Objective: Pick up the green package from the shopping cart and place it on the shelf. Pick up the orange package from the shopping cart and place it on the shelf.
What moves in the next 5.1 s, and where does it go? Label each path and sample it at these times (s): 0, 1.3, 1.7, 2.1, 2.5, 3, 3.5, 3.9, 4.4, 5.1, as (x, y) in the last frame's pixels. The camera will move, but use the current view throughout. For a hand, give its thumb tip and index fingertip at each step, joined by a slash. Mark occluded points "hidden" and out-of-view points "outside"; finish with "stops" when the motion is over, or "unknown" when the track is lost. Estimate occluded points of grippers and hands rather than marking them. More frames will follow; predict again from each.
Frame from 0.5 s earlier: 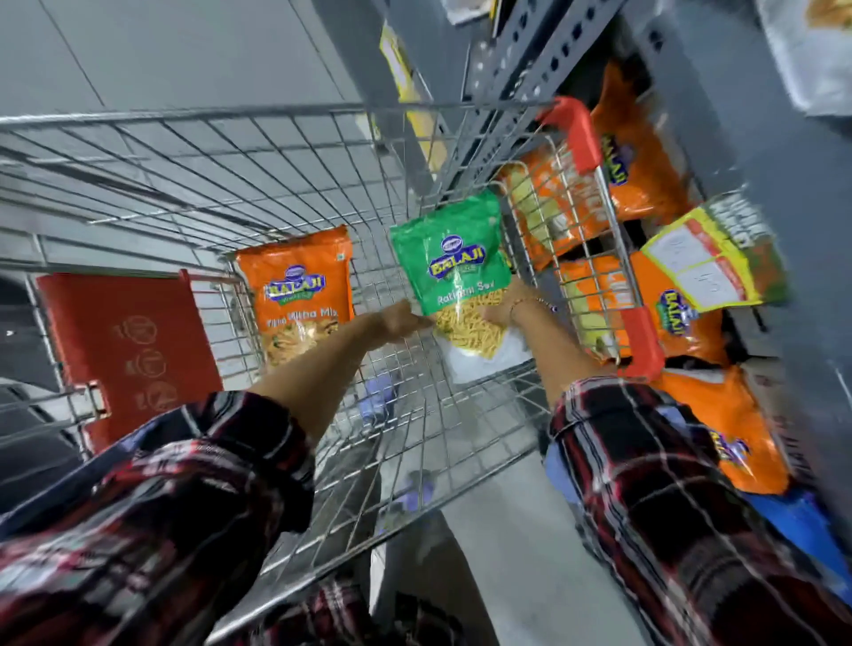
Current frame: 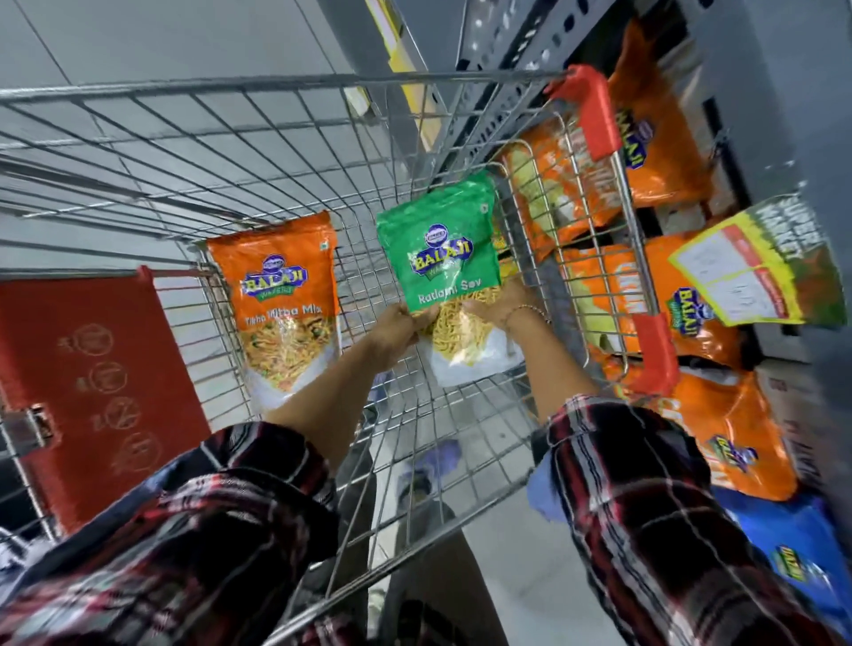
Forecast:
green Balaji Ratlami Sev package: (450, 277) hidden outside outside outside outside stops
orange Balaji Tikha Mitha Mix package: (281, 306) (281, 306) (281, 306) (281, 306) (281, 306) (281, 306) (271, 325) (283, 306) (286, 311) (430, 239)
left hand: (438, 314)/(447, 318) outside outside outside outside (631, 424)/(606, 436) (237, 350)/(237, 361) (263, 335)/(265, 336) (254, 311)/(256, 331) (362, 258)/(365, 231)
right hand: (457, 305)/(502, 289) outside outside outside outside (681, 493)/(684, 482) (350, 333)/(353, 339) (318, 344)/(332, 344) (308, 342)/(327, 338) (454, 308)/(472, 275)

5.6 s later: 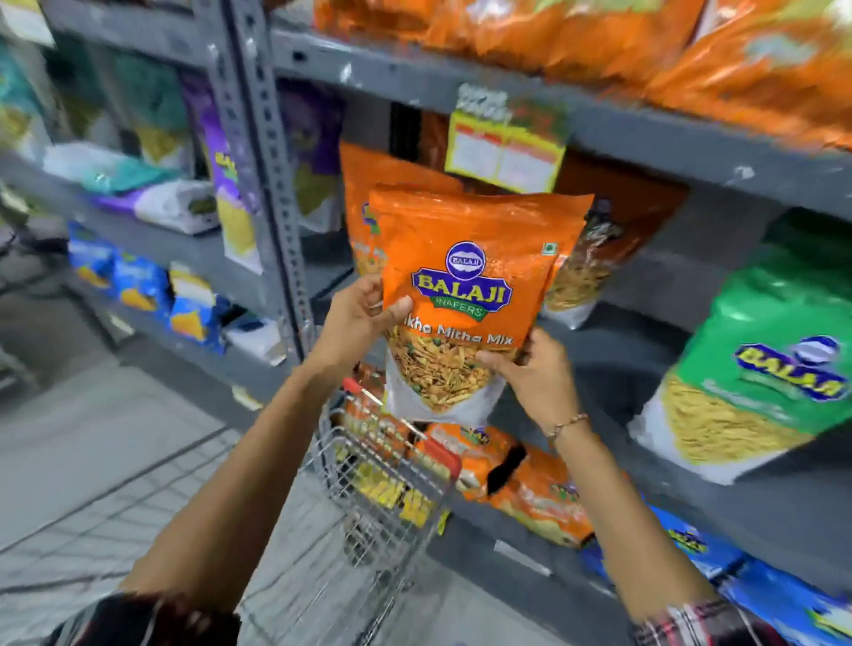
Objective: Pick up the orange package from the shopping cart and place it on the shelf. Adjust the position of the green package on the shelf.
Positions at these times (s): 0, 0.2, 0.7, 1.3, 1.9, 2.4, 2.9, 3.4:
green Balaji Ratlami Sev package: (759, 376) (759, 376) (759, 376) (759, 376) (759, 376) (759, 376) (769, 374) (851, 406)
orange Balaji Tikha Mitha Mix package: (458, 304) (510, 283) (514, 280) (504, 286) (554, 298) (562, 301) stops
left hand: (410, 306)/(412, 287) (466, 275)/(472, 261) (477, 262)/(478, 252) (462, 355)/(448, 313) (504, 364)/(488, 327) (506, 368)/(484, 339) (665, 453)/(637, 411) (729, 479)/(693, 437)
right hand: (476, 355)/(491, 335) (513, 328)/(530, 307) (514, 319)/(532, 312) (493, 369)/(518, 341) (537, 383)/(560, 362) (596, 409)/(614, 406) (705, 472)/(732, 453) (775, 500)/(799, 490)

